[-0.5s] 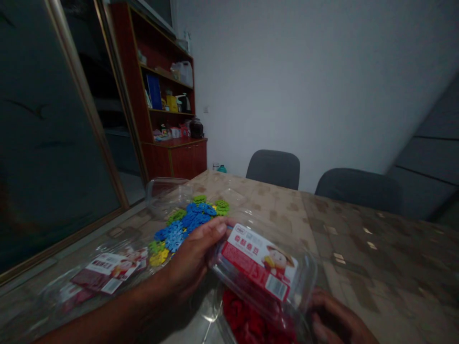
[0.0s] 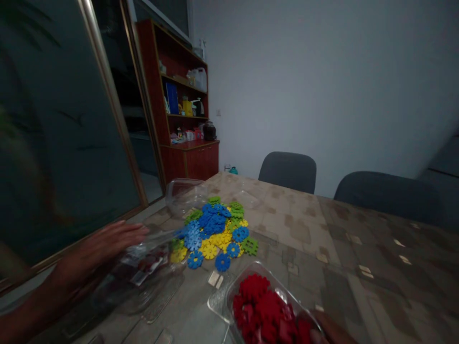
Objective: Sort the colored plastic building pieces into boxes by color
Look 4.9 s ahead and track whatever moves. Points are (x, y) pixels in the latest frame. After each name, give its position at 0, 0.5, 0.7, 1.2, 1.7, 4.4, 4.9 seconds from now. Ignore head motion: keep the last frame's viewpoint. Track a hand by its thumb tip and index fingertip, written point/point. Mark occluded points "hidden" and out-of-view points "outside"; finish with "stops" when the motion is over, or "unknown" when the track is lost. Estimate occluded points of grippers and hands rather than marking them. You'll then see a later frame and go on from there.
clear plastic lid with red and white label: (201, 259) (140, 249) stops
clear plastic box: hidden (263, 281) (241, 224) (214, 207) (239, 184) (247, 191) (247, 191)
bunch of red building pieces: hidden (273, 285) (255, 226) (217, 216) stops
plain clear plastic lid: hidden hidden hidden hidden hidden (304, 318) (293, 311)
small translucent plastic box: hidden hidden hidden hidden hidden (303, 327) (291, 321)
bunch of bright green gear pieces: hidden hidden hidden hidden hidden (297, 327) (286, 323)

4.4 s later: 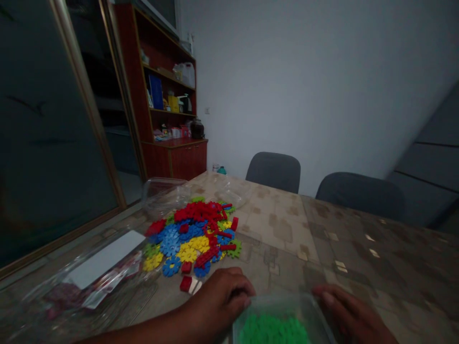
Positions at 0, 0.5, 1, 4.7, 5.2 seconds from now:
plain clear plastic lid: (281, 320) (270, 315) (272, 318) (273, 300) (246, 290)
small translucent plastic box: (280, 331) (271, 327) (273, 330) (266, 328) (270, 310)
bunch of bright green gear pieces: (274, 331) (265, 329) (268, 332) (262, 330) (268, 313)
left hand: (245, 304)/(256, 308) (258, 328)/(255, 304) (256, 322)/(257, 306) (263, 265)/(262, 285) (179, 259)/(189, 242)

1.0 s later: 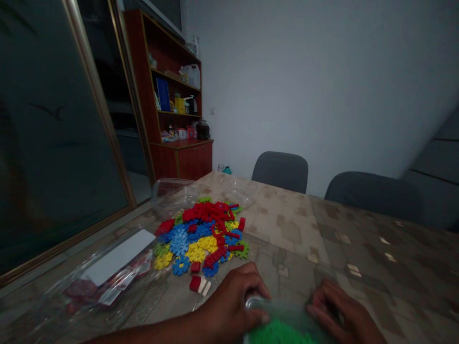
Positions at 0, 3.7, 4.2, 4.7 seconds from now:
clear plastic lid with red and white label: (116, 258) (116, 258) (116, 258) (108, 274)
plain clear plastic lid: (283, 322) (285, 304) (256, 293) (233, 284)
small translucent plastic box: (283, 333) (276, 332) (280, 313) (280, 313)
bunch of bright green gear pieces: (278, 335) (272, 334) (279, 317) (279, 317)
left hand: (267, 326)/(268, 309) (274, 268)/(273, 288) (188, 259)/(198, 242) (127, 249)/(134, 232)

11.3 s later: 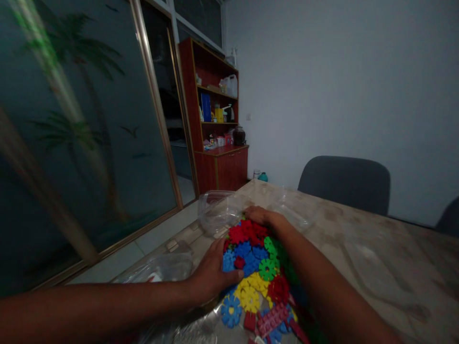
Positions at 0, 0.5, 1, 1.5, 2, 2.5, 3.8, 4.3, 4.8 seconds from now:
bunch of red building pieces: (247, 233) (279, 277) outside outside hidden hidden hidden hidden hidden
bunch of bright green gear pieces: (276, 256) (318, 311) hidden hidden hidden hidden hidden hidden hidden
pile of multicolored building pieces: (258, 277) (293, 318) outside outside outside outside outside outside outside
left hand: (245, 276)/(237, 238) (288, 338)/(268, 262) outside/(317, 334) outside/(292, 343) outside (323, 289)/(317, 274) unknown
right hand: (236, 212)/(236, 208) (265, 240)/(260, 245) (364, 317)/(334, 300) (323, 262)/(313, 248) outside/(408, 340) outside outside outside unknown

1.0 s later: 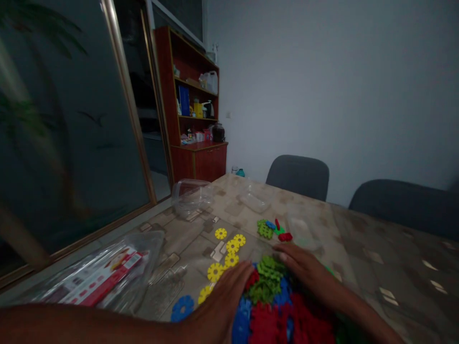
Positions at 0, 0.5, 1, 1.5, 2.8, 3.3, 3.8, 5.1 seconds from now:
bunch of red building pieces: (290, 323) (311, 318) hidden hidden hidden hidden hidden hidden
pile of multicolored building pieces: (280, 306) (278, 304) (316, 317) (307, 323) (301, 343) (297, 336) (303, 329) (292, 310)
left hand: outside/(254, 269) (239, 340)/(242, 285) outside/(296, 287) (264, 245)/(264, 238) outside/(267, 334) (307, 314)/(316, 293) outside (269, 236)/(263, 244)
right hand: (279, 251)/(269, 249) (269, 230)/(266, 223) (320, 263)/(301, 261) (372, 317)/(360, 296) outside (332, 292)/(320, 273) outside outside/(246, 329)

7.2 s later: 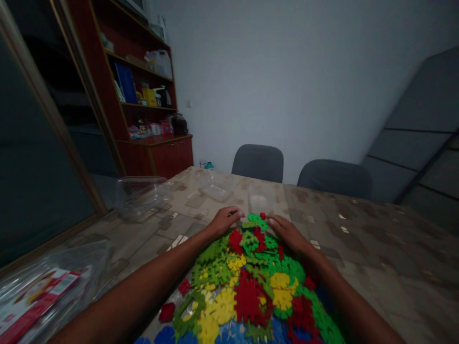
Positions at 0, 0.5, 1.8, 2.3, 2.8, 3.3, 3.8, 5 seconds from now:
pile of multicolored building pieces: (245, 287) (248, 276) stops
clear plastic box: (141, 192) (141, 192) (141, 192) (141, 191) (140, 192) (140, 194) (129, 182) (359, 268)
clear plastic box: (144, 203) (144, 203) (144, 203) (144, 203) (144, 203) (144, 203) (145, 213) (430, 297)
left hand: (248, 216)/(247, 222) (233, 229)/(235, 225) (148, 203)/(146, 182) (136, 188)/(127, 181) unknown
right hand: (268, 221)/(259, 225) (314, 243)/(302, 241) unknown

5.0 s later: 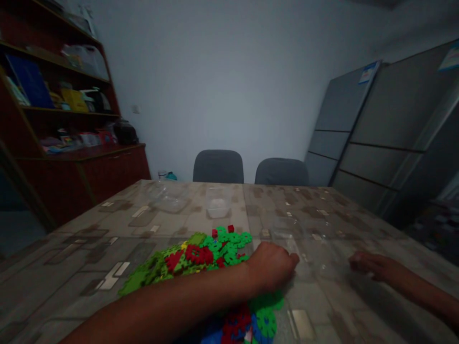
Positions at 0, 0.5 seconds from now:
left hand: (291, 276)/(289, 271) (299, 289)/(293, 279)

